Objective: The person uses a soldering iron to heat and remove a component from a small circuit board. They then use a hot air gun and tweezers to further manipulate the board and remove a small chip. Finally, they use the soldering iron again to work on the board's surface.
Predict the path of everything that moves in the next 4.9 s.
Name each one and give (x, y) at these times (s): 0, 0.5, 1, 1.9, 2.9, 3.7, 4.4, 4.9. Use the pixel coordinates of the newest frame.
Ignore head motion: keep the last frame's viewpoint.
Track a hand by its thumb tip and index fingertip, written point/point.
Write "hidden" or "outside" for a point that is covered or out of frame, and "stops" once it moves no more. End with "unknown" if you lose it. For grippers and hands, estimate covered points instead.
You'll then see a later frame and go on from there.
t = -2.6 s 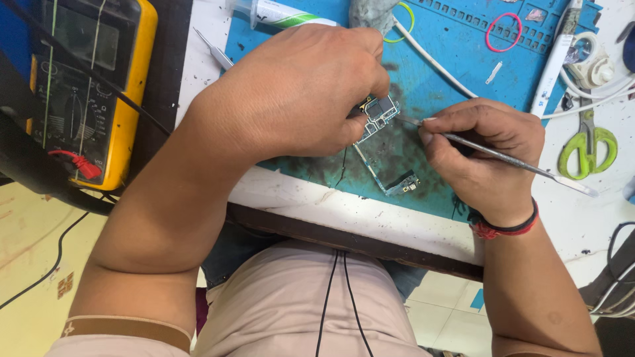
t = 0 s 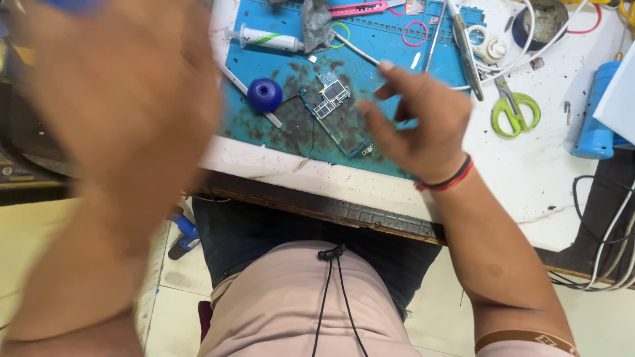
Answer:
dark gray soldering iron: hidden (489, 91) (434, 109) (464, 105) (414, 142) stops
left hand: (182, 33)/outside (417, 314)/(450, 241) (331, 146)/(340, 116) (327, 105)/(326, 82) (322, 105)/(320, 86) stops
right hand: (363, 99)/(381, 67) (465, 51)/(452, 44) (414, 89)/(413, 85) (427, 83)/(438, 82) (373, 133)/(385, 123) stops

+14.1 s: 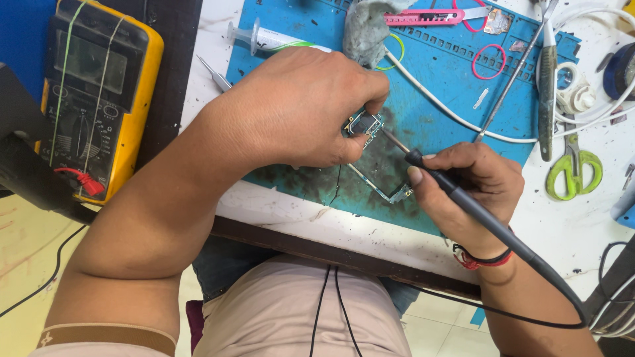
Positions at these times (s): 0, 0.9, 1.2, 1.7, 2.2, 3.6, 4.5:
right hand: (415, 172)/(430, 168) (416, 171)/(431, 165) (415, 171)/(431, 164) (417, 172)/(433, 164) (412, 164)/(427, 154) (410, 163)/(424, 153) (418, 167)/(435, 162)

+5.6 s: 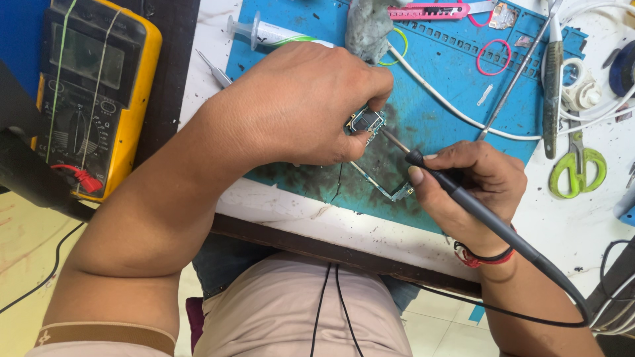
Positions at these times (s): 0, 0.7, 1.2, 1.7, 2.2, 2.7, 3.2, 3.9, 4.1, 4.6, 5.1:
dark gray soldering iron: (466, 199) (465, 200) (463, 200) (467, 199) (464, 199) (496, 192) (545, 166) (476, 195) (466, 201) stops
left hand: (363, 138)/(363, 107) (363, 139)/(363, 106) (363, 140)/(363, 107) (362, 139)/(364, 106) (362, 140)/(364, 107) (360, 147)/(342, 95) (349, 153)/(360, 105) (351, 141)/(364, 102) (349, 141)/(362, 104) (351, 145)/(366, 104) (352, 146)/(363, 105)
right hand: (416, 171)/(433, 164) (415, 173)/(433, 167) (416, 173)/(433, 166) (416, 171)/(434, 164) (416, 173)/(433, 166) (456, 147)/(469, 150) (538, 139)/(516, 149) (423, 173)/(438, 165) (413, 176)/(429, 168) stops

